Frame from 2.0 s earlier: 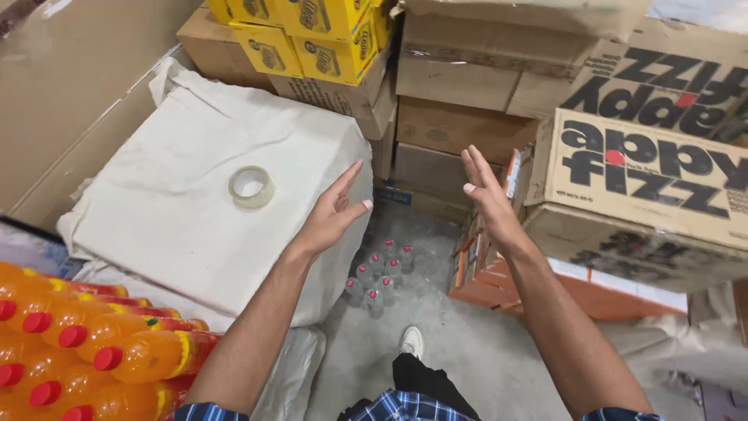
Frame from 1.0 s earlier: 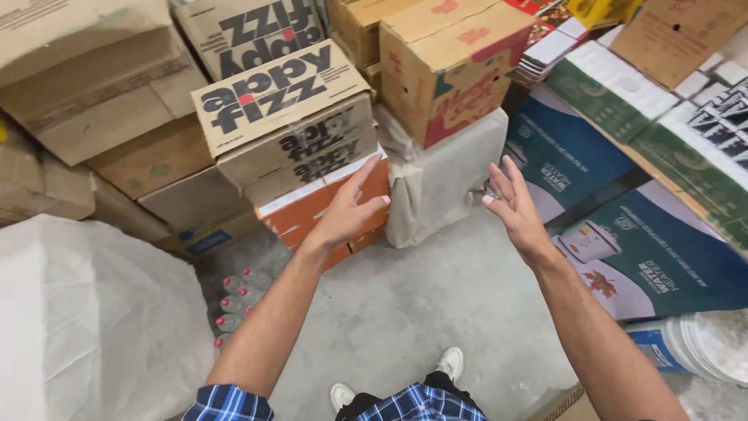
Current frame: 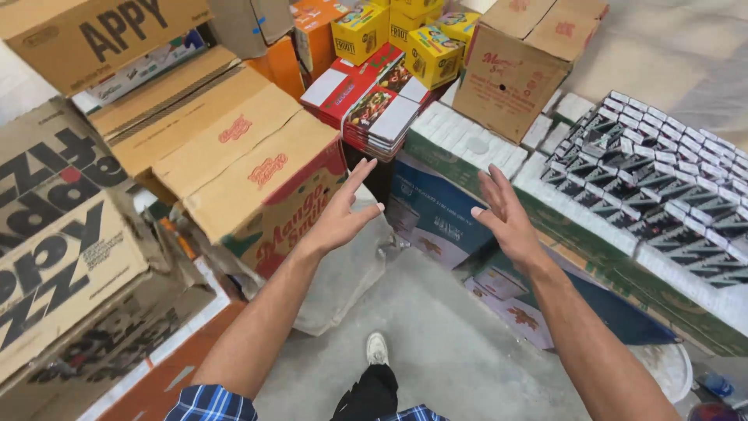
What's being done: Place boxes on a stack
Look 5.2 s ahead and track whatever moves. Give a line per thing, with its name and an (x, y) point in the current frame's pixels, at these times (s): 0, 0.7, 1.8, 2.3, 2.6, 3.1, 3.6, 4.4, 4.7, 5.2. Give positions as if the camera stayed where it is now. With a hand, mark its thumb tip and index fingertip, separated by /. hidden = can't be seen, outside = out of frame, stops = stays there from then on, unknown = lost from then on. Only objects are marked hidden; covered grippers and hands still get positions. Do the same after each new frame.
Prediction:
yellow Frooti box: (360, 33) (360, 33) (359, 14) (359, 22) (360, 31) (371, 49) (402, 44) (389, 150) (314, 280) outside
left hand: (382, 206)/(377, 160) (372, 57)/(368, 27) (368, 23)/(345, 23) (362, 39)/(353, 29) (356, 45)/(341, 30) (361, 60)/(352, 43) (392, 60)/(382, 38) (383, 179)/(361, 158) (322, 322)/(286, 303) outside
right hand: (471, 212)/(490, 164) (425, 66)/(437, 29) (371, 24)/(376, 12) (372, 26)/(377, 13) (374, 32)/(381, 17) (379, 63)/(376, 40) (421, 52)/(411, 27) (418, 149)/(394, 123) (350, 270)/(311, 250) outside

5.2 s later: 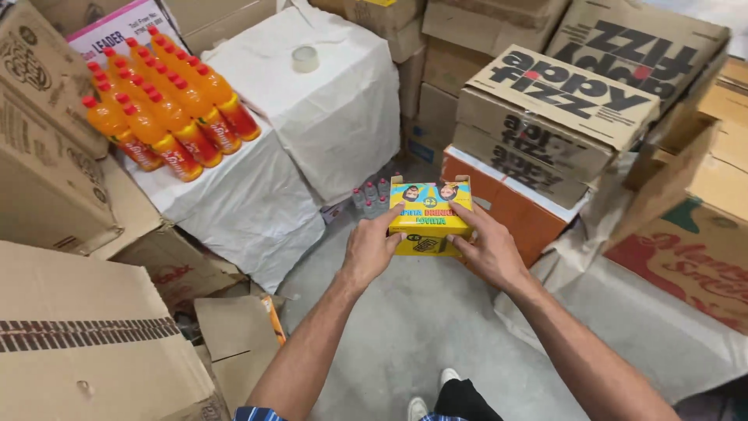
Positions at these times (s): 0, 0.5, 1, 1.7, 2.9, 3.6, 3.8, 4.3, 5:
yellow Frooti box: (430, 215) (356, 134) (336, 49) outside outside outside outside hidden hidden
left hand: (402, 236)/(402, 204) (335, 147)/(330, 125) (313, 52)/(296, 39) outside outside outside (319, 9)/outside (313, 66)/(308, 36) (360, 117)/(366, 75)
right hand: (453, 240)/(450, 203) (374, 147)/(370, 119) (352, 55)/(356, 29) outside outside outside outside (364, 47)/(365, 29) (435, 116)/(445, 89)

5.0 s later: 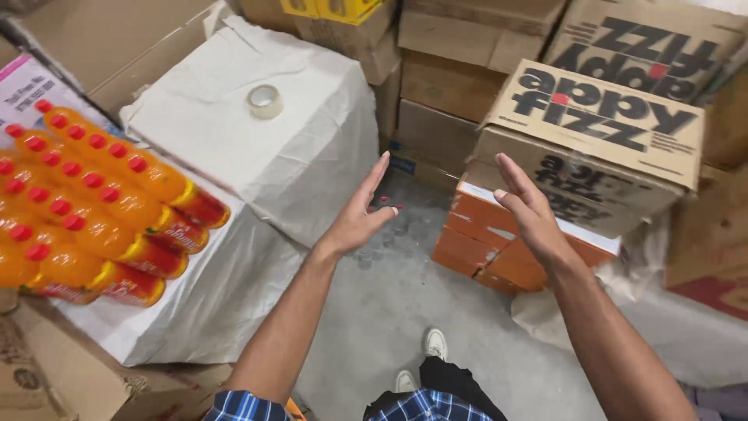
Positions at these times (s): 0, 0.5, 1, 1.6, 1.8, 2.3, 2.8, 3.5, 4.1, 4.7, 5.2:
left hand: (394, 212)/(389, 151) (659, 307)/(692, 245) outside outside outside outside outside outside outside outside outside
right hand: (498, 198)/(500, 155) outside outside outside outside outside outside outside outside outside outside

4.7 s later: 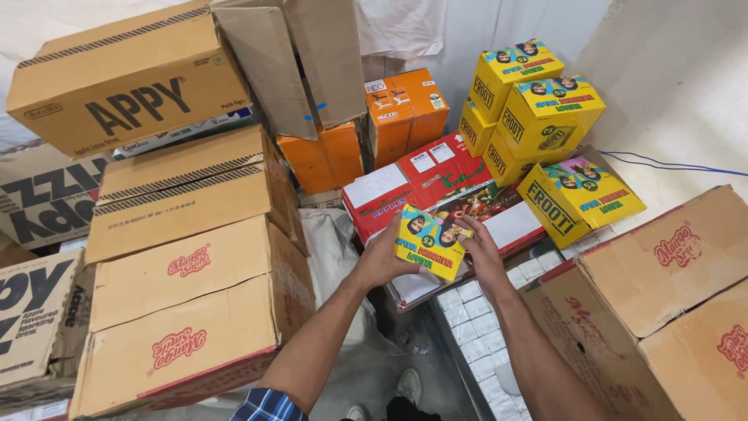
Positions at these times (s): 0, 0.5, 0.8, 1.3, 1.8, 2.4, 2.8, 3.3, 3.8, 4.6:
yellow Frooti box: (430, 243) (396, 288) (372, 357) outside outside outside outside outside outside outside
left hand: (428, 271)/(401, 214) (389, 321)/(367, 262) (350, 407)/(344, 341) outside outside outside outside outside outside unknown
right hand: (458, 239)/(461, 216) (406, 332)/(430, 274) (378, 415)/(397, 366) outside outside outside outside outside outside unknown

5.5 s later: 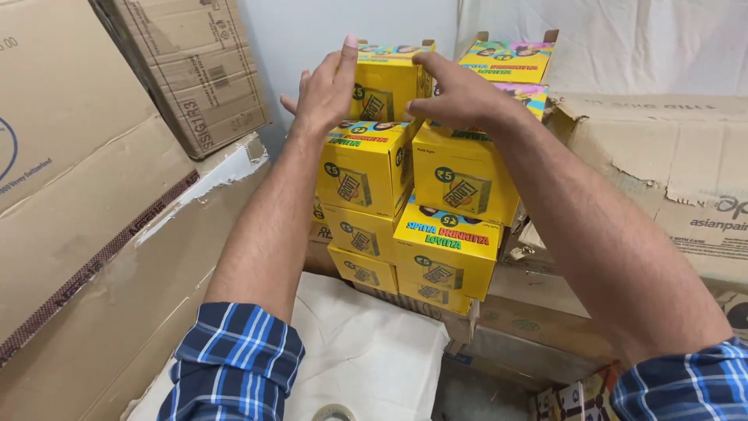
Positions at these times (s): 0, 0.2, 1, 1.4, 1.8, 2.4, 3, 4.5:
yellow Frooti box: (386, 84) (385, 91) (390, 96) (384, 97) (388, 106) (388, 106) hidden hidden
left hand: (350, 40)/(353, 52) (349, 51)/(345, 100) (362, 61)/(364, 101) (360, 66)/(359, 97) (344, 123)/(344, 64) (341, 321)/(333, 250) outside outside
right hand: (414, 107)/(415, 62) (399, 112)/(412, 98) (402, 77)/(416, 73) (398, 82)/(410, 89) (398, 134)/(400, 62) (419, 333)/(405, 259) outside/(522, 409) unknown

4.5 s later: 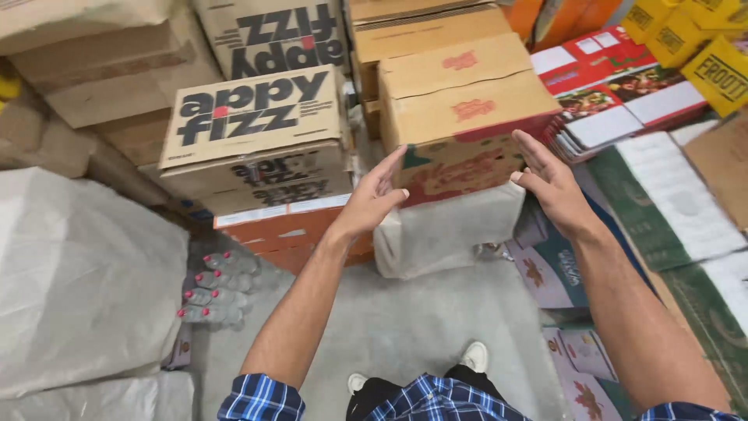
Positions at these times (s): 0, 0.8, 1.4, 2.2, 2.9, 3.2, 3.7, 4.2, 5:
yellow Frooti box: (720, 11) (720, 11) (720, 11) (707, 12) (720, 4) (691, 30) (643, 113) (613, 174) (364, 250)
left hand: (404, 193)/(405, 144) (675, 130)/(686, 89) outside outside outside outside (700, 88)/(710, 58) (672, 182)/(677, 152) (381, 311)/(363, 281)
right hand: (514, 178)/(517, 131) outside outside outside outside outside (724, 96)/(733, 63) (704, 190)/(709, 154) (411, 287)/(390, 259)

